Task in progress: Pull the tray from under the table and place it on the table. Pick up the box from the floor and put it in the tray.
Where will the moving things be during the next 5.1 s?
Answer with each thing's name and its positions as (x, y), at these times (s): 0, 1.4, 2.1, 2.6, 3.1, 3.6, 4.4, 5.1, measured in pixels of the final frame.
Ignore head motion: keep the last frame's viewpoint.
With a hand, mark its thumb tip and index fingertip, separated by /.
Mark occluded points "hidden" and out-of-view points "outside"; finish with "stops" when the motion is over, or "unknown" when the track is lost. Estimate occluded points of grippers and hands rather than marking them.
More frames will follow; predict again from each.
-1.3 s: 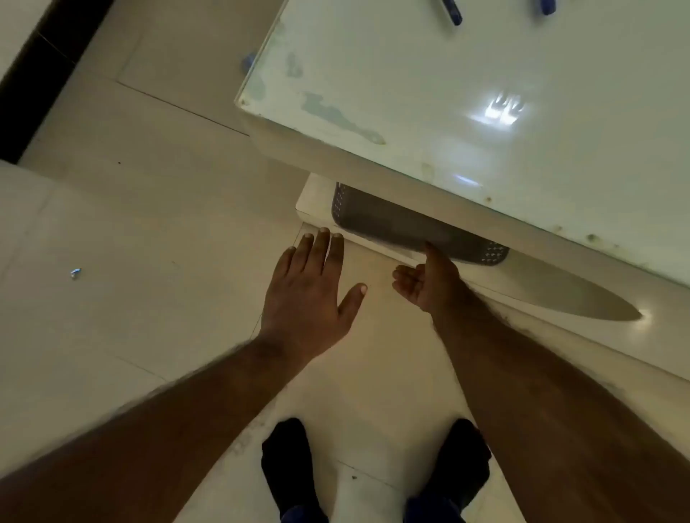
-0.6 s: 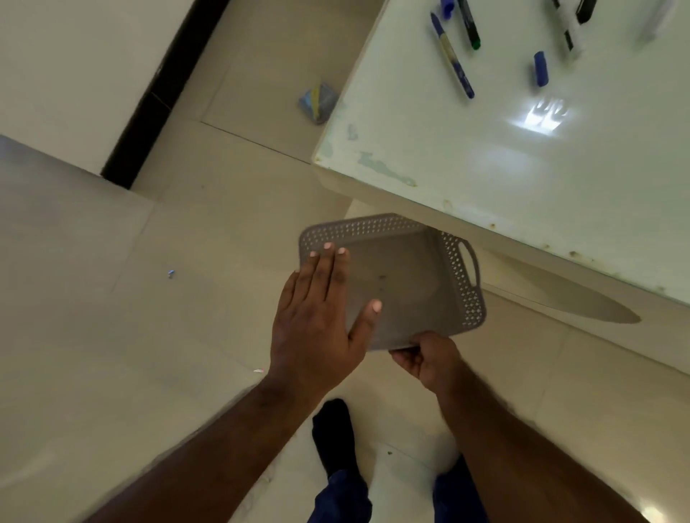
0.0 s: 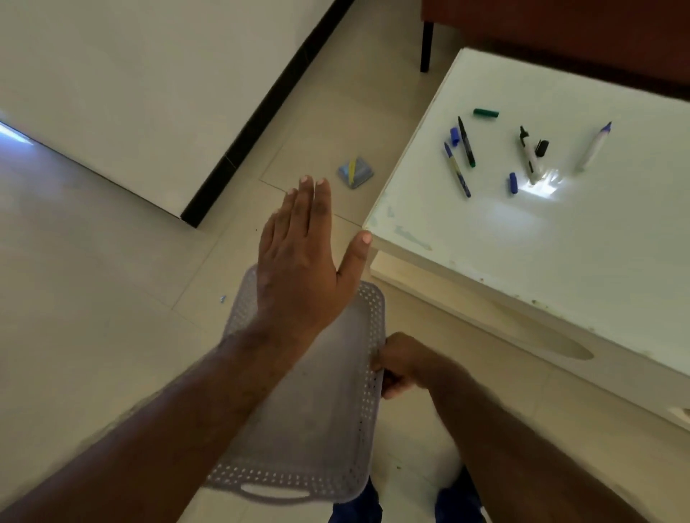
gray perforated plastic tray: (307, 388) outside outside outside stops
left hand: (363, 233)/(317, 180) outside/(670, 200) outside/(683, 235) outside outside unknown
right hand: (376, 367)/(376, 369) outside outside outside outside unknown

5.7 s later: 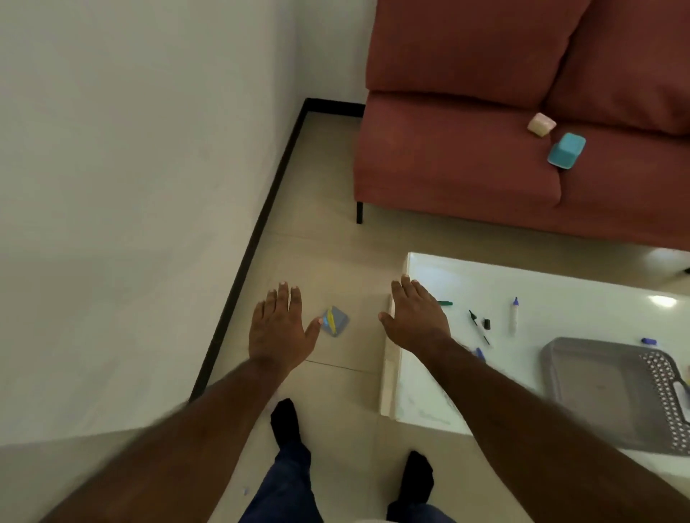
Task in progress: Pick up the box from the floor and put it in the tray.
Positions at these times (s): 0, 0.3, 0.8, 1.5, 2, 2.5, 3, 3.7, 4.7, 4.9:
clear square box with blue-gray lid: (334, 320) (334, 320) (334, 320) (330, 319) (330, 320) (332, 267) (355, 169) (614, 193) outside outside
left hand: (319, 315)/(293, 285) (283, 298)/(269, 272) (299, 310)/(292, 291) (322, 317)/(312, 313) (319, 320)/(316, 321) (317, 265)/(316, 273) (331, 163)/(329, 159) (567, 106)/(554, 153) outside outside/(681, 356)
right hand: (382, 310)/(398, 279) (322, 291)/(344, 274) (318, 313)/(330, 308) (334, 320)/(344, 318) (335, 318)/(345, 317) (340, 261)/(350, 263) (369, 175)/(378, 171) (661, 233)/outside outside outside

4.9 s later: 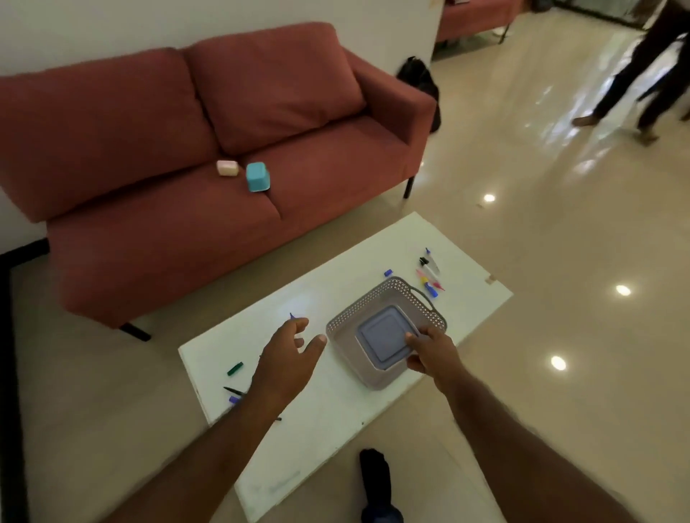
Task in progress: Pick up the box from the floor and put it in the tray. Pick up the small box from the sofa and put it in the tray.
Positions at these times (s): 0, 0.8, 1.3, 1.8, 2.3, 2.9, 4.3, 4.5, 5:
clear square box with blue-gray lid: (387, 336) (356, 336) (350, 330) stops
left hand: (321, 333)/(308, 318) (335, 314)/(309, 291) (336, 314)/(310, 293) (310, 309)/(282, 288) (142, 333)/(90, 300) outside outside outside (61, 112)/(61, 95)
right hand: (408, 336)/(411, 336) (376, 336)/(369, 336) (364, 331)/(363, 328) (356, 330)/(361, 330) (192, 308)/(193, 260) outside (9, 152)/(53, 126) (46, 138)/(86, 117) (103, 115)/(136, 101)

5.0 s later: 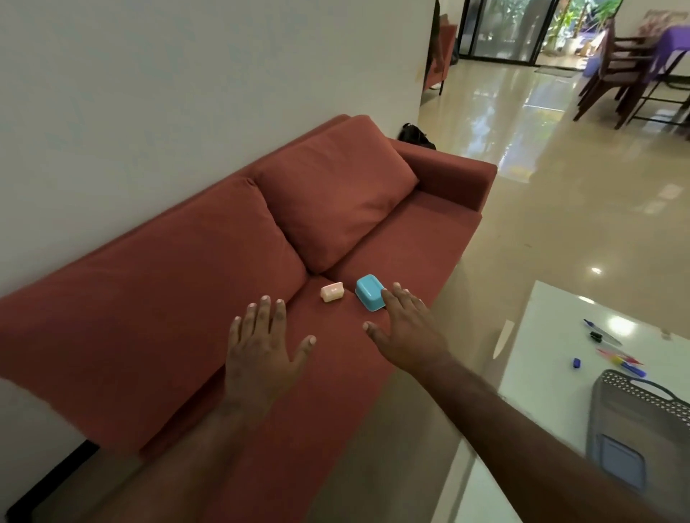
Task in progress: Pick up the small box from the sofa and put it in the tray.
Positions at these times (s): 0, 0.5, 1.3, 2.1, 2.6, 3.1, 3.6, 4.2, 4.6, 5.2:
small pink box: (332, 291) (332, 291) (332, 291) (330, 289) (344, 247) (388, 211) (551, 272) outside outside outside
left hand: (309, 336)/(275, 305) (311, 288)/(289, 266) (331, 268)/(314, 262) (322, 276)/(308, 261) (334, 241)/(317, 231) (394, 220)/(389, 208) (578, 299)/(550, 264) outside outside outside
right hand: (366, 321)/(386, 285) (363, 285)/(387, 261) (337, 282)/(342, 269) (335, 288)/(335, 285) (351, 250)/(350, 243) (399, 227)/(401, 204) (575, 313)/(580, 257) outside outside outside

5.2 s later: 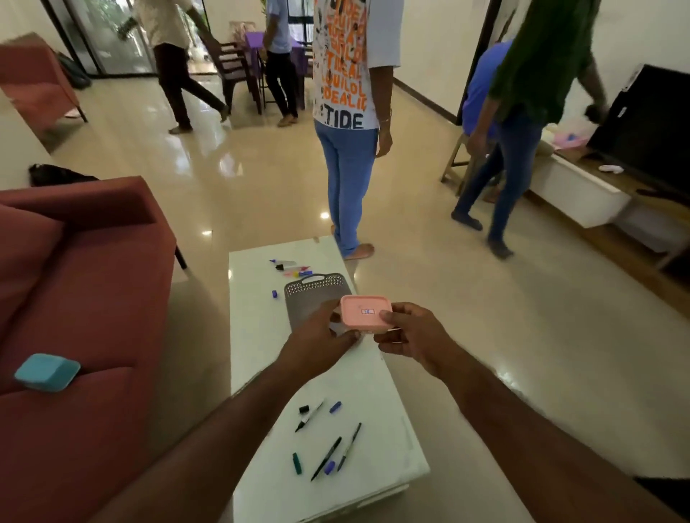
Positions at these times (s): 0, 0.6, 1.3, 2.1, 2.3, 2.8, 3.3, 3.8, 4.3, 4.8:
small pink box: (365, 313) (392, 284) (357, 274) (309, 289) (304, 298) (298, 299) stops
left hand: (358, 331)/(346, 300) (390, 296)/(360, 281) (341, 293)/(313, 284) (314, 277)/(292, 276) (312, 287)/(292, 286) (317, 291)/(296, 296) (318, 289)/(297, 294) (298, 282)/(273, 287) (270, 313)/(212, 335) outside
right hand: (381, 315)/(379, 313) (407, 284)/(403, 281) (368, 271)/(366, 272) (318, 283)/(312, 283) (312, 290)/(307, 289) (296, 298)/(304, 302) (299, 294)/(303, 300) (296, 280)/(298, 278) (285, 278)/(264, 252) (265, 489)/(220, 429)

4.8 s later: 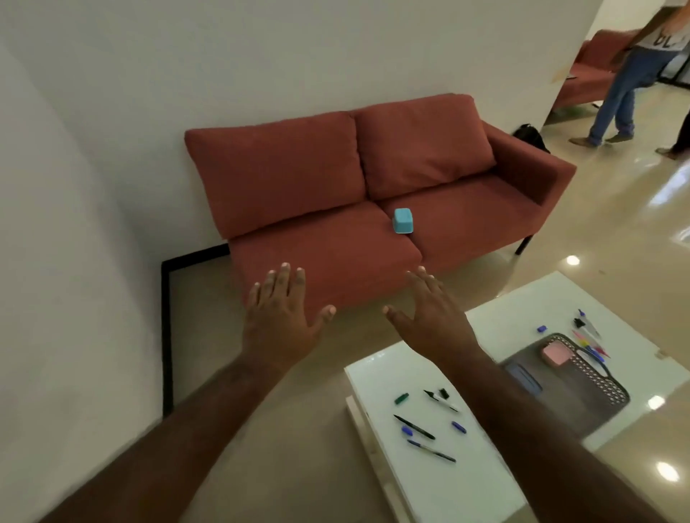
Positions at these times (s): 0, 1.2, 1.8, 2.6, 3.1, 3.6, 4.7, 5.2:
turquoise box with white lid: (402, 221) (402, 221) (402, 221) (401, 219) (401, 230) (388, 200) (370, 198) (393, 255)
left hand: (329, 304)/(296, 270) (290, 178)/(275, 161) (320, 161)/(318, 149) (385, 168)/(381, 161) (385, 174)/(380, 167) (378, 164)/(373, 157) (350, 152)/(353, 166) (361, 179)/(367, 208)
right hand: (386, 304)/(408, 269) (323, 184)/(342, 166) (355, 181)/(378, 171) (391, 203)/(409, 206) (392, 214)/(413, 215) (386, 175)/(399, 186) (383, 168)/(364, 191) (360, 224)/(369, 242)

